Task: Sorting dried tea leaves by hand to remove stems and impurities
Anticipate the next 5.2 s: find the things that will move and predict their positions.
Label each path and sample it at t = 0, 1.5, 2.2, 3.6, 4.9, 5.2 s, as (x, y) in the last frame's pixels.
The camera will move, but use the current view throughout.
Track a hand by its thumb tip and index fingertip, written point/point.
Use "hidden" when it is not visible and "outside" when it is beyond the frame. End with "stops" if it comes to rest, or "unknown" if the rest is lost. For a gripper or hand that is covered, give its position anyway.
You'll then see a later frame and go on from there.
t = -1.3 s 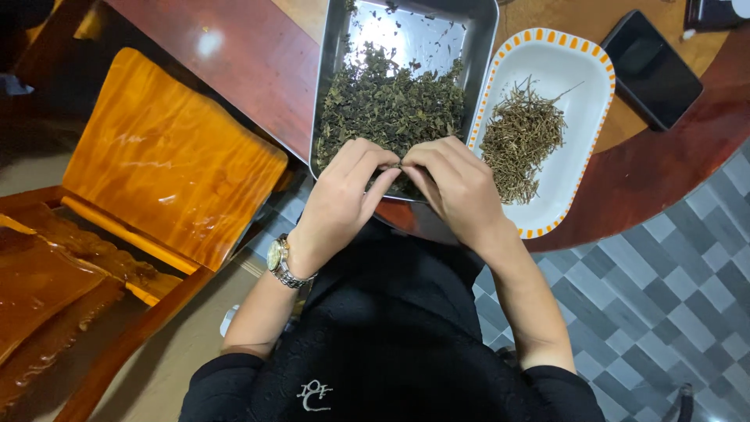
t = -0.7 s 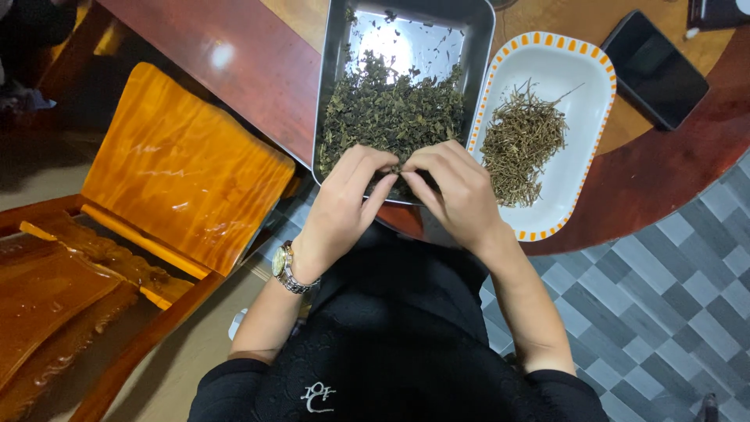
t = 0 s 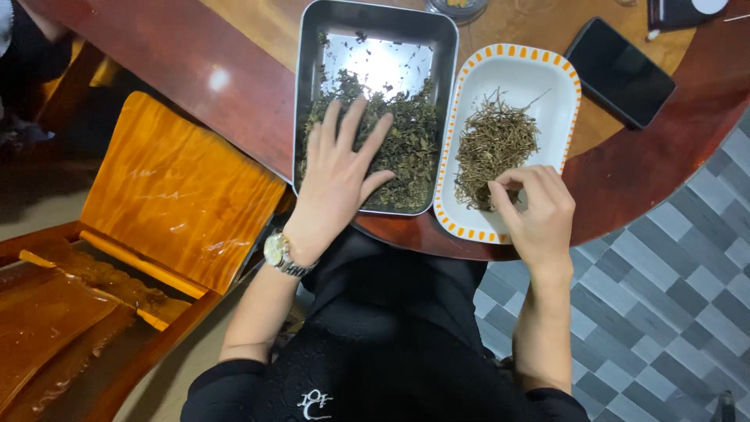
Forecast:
pile of dried tea leaves: (377, 147) (359, 140) (350, 151) stops
left hand: (395, 169)/(389, 118) (357, 171)/(358, 149) (336, 184)/(356, 164) (355, 189)/(348, 162) stops
right hand: (491, 179)/(500, 184) (410, 159)/(410, 122) (341, 133)/(327, 96) (331, 94)/(345, 96) (322, 118)/(326, 103) (319, 112)/(323, 102)

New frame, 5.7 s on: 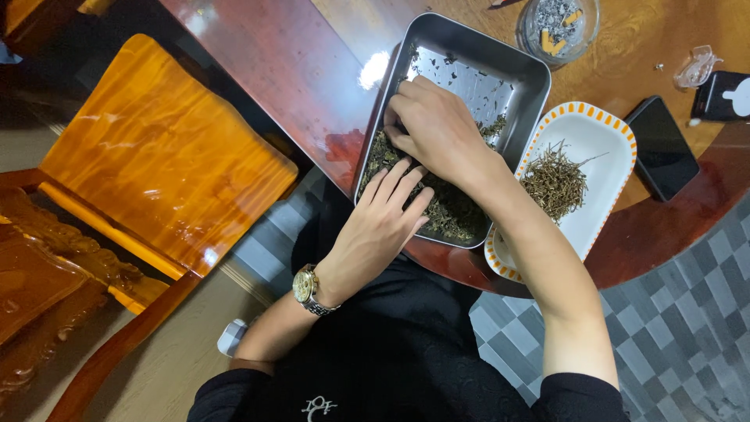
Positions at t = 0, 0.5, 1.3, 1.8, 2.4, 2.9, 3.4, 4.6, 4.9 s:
pile of dried tea leaves: (429, 178) (427, 160) (451, 168) (435, 164) (433, 162) (439, 168) (435, 167) (425, 159) (434, 160)
dried tea stem: (388, 127) (462, 159) (561, 241) (559, 247) (561, 249) (557, 245) stops
left hand: (426, 218)/(428, 190) (429, 216)/(430, 190) (460, 176)/(462, 155) (472, 181)/(484, 171) (483, 216)/(507, 173) (467, 168)/(499, 162) (473, 159)/(499, 150) (485, 196)/(488, 189) (488, 195)/(491, 187)
right hand: (394, 129)/(400, 128) (462, 158)/(467, 154) (563, 240)/(563, 237) (564, 245)/(561, 245) (565, 246)/(563, 247) (561, 245)/(563, 247) (561, 245)/(558, 245) stops

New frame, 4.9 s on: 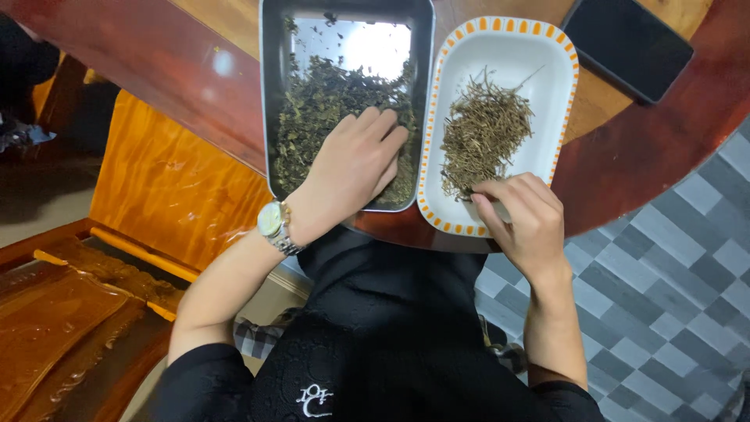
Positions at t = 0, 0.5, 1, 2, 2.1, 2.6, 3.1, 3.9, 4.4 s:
dried tea stem: (471, 192) (371, 191) (338, 177) hidden hidden hidden hidden hidden hidden
left hand: (393, 153)/(396, 143) (353, 177)/(350, 167) (331, 180)/(331, 176) (318, 186)/(300, 175) (319, 186)/(294, 172) (331, 178)/(312, 159) (332, 165)/(317, 154) (346, 173)/(333, 162) (348, 174)/(349, 161)
right hand: (476, 189)/(473, 189) (376, 193)/(375, 184) (342, 176)/(341, 176) (438, 164)/(443, 154) (409, 176)/(420, 156) (339, 185)/(327, 141) (354, 163)/(340, 151) (347, 167)/(341, 159) (352, 164)/(348, 162)

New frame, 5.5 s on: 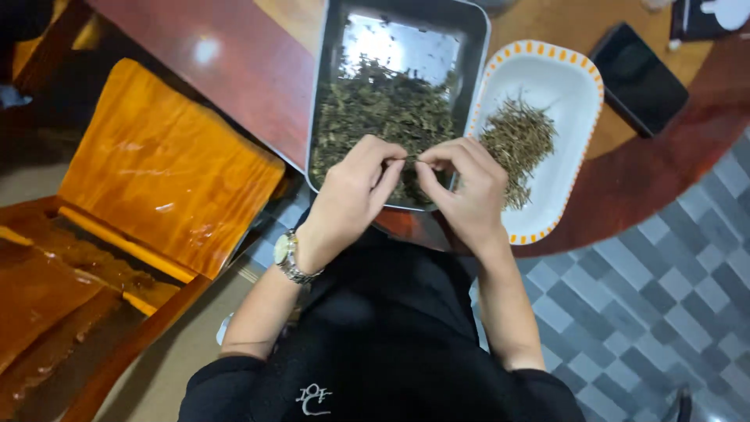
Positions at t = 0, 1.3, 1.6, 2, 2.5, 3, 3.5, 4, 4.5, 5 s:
pile of dried tea leaves: (382, 121) (382, 121) (382, 121) (382, 121) (382, 121) (391, 135) (385, 136) (383, 132) (381, 130) (386, 133)
dried tea stem: (411, 158) (420, 159) (412, 163) (403, 167) (413, 170) (525, 186) hidden hidden hidden hidden
left hand: (400, 164)/(408, 155) (391, 163)/(384, 156) (405, 165)/(407, 157) (396, 174)/(395, 171) (411, 177)/(407, 173) (411, 138)/(404, 131) (397, 139)/(419, 128) (426, 197)/(426, 165) (387, 172)/(384, 158) (348, 155)/(342, 151)
right hand: (417, 157)/(421, 160) (423, 156)/(424, 162) (412, 161)/(413, 162) (412, 164)/(412, 168) (417, 171)/(418, 172) (530, 181)/(529, 189) (489, 140)/(490, 137) (445, 98)/(453, 103) (434, 109)/(437, 110) (466, 146)/(462, 140)

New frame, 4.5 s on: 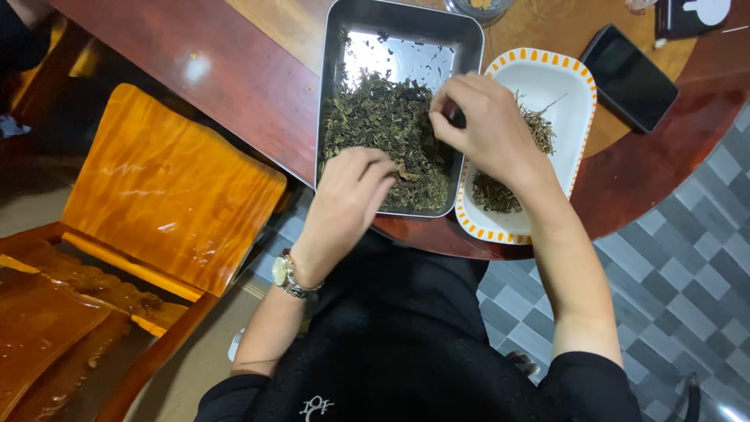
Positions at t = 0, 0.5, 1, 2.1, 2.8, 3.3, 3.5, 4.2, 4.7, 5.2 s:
left hand: (395, 179)/(391, 166) (355, 164)/(349, 161) (357, 167)/(347, 169) (359, 176)/(354, 182) (362, 181)/(356, 189) (353, 181)/(360, 186) (372, 185)/(367, 188) (397, 176)/(392, 134) (401, 164)/(402, 169) (371, 180)/(380, 166)
right hand: (436, 115)/(439, 117) (470, 149)/(467, 144) (418, 174)/(421, 174) (469, 174)/(470, 174) (507, 182)/(508, 183) (414, 191)/(411, 181) (380, 194)/(377, 188) (505, 168)/(506, 168) (416, 145)/(403, 115) (414, 137)/(408, 123)

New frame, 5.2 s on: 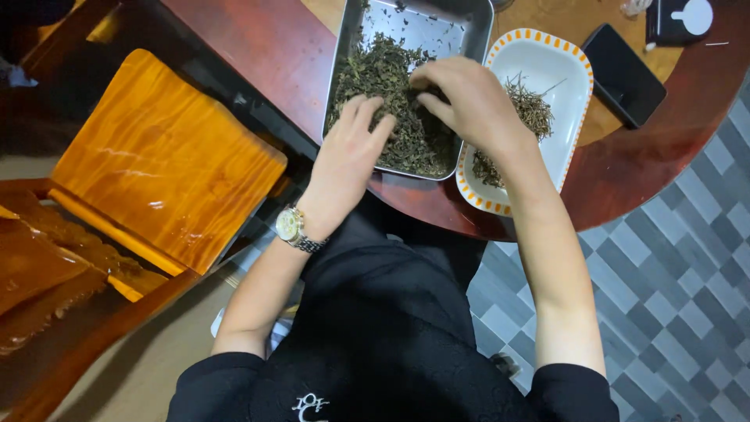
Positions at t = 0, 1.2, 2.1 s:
left hand: (377, 136)/(387, 121) (399, 154)/(389, 120) (407, 174)/(389, 122)
right hand: (420, 99)/(416, 84) (369, 79)/(373, 74) (385, 80)/(383, 72)

